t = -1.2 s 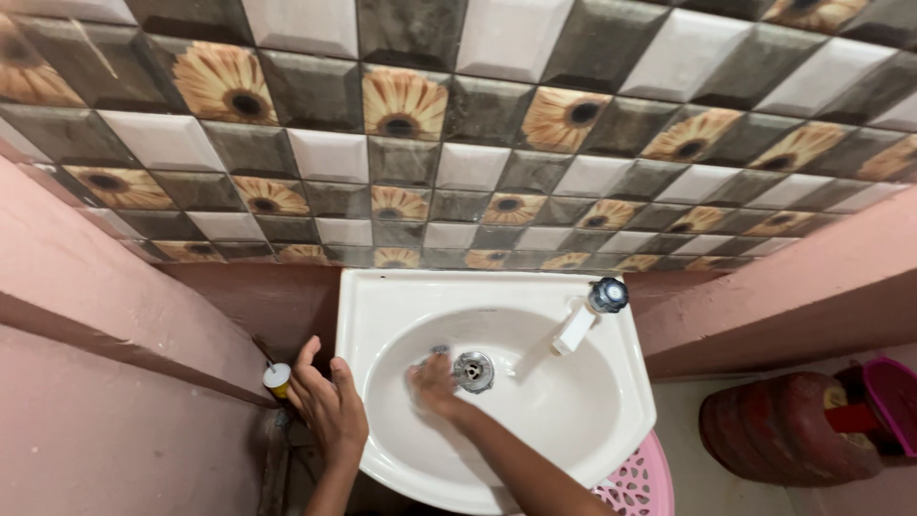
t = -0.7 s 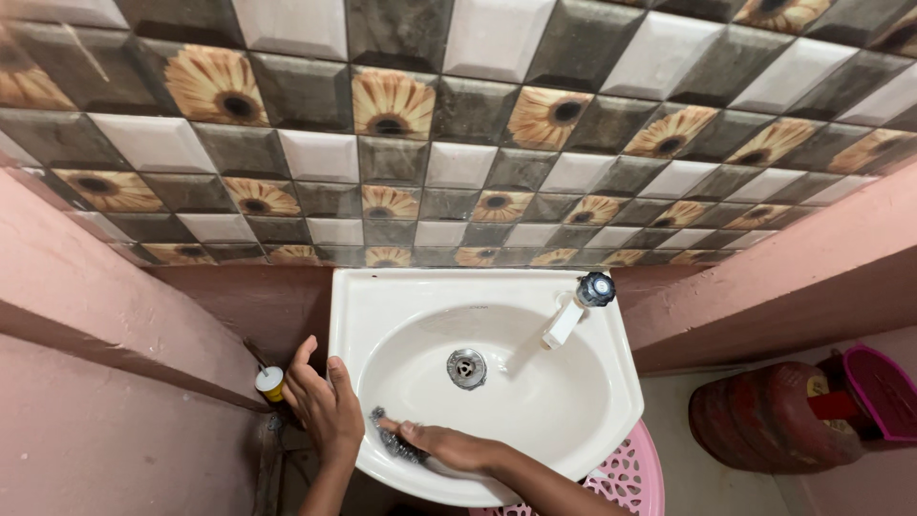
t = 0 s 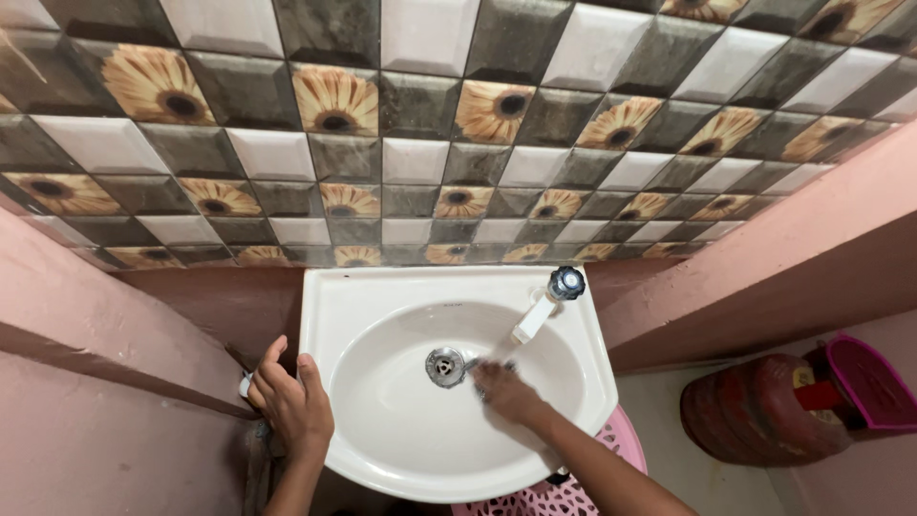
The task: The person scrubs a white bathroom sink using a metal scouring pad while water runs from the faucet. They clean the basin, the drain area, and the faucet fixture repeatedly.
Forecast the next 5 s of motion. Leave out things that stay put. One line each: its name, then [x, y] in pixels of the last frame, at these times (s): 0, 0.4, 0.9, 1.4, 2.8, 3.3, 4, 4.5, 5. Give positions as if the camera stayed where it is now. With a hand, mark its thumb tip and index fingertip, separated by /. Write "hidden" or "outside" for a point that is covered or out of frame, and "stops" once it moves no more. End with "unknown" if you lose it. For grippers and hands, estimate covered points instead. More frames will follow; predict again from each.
metal scouring pad: [489, 377] [463, 434] [501, 443] [361, 419] [444, 403] [512, 380] [526, 410] [400, 324] [391, 343]
right hand: [473, 397]/[464, 372] [470, 441]/[447, 436] [511, 453]/[495, 444] [354, 425]/[358, 402] [435, 413]/[417, 389] [503, 391]/[491, 374] [533, 445]/[536, 442] [418, 298]/[401, 295] [409, 313]/[408, 328]

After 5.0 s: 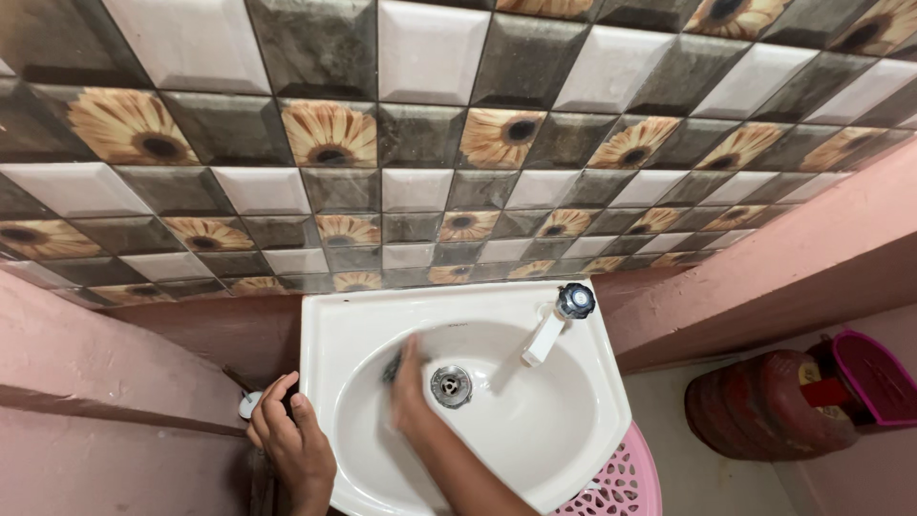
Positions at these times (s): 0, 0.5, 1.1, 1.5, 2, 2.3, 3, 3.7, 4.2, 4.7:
metal scouring pad: [397, 367] [519, 365] [506, 342] [346, 453] [427, 372] [545, 424] [506, 453] [456, 470] [500, 437] [570, 420]
left hand: [299, 394]/[295, 379] [299, 394]/[295, 378] [297, 392]/[296, 378] [295, 395]/[294, 380] [294, 394]/[295, 380] [293, 392]/[292, 378] [316, 392]/[297, 377] [324, 387]/[302, 376] stops
right hand: [414, 337]/[413, 350] [533, 351]/[518, 337] [489, 324]/[530, 338] [353, 474]/[344, 433] [412, 419]/[413, 376] [541, 433]/[548, 433] [527, 466]/[491, 451] [473, 479]/[442, 472] [514, 445]/[482, 441] [580, 436]/[579, 440]

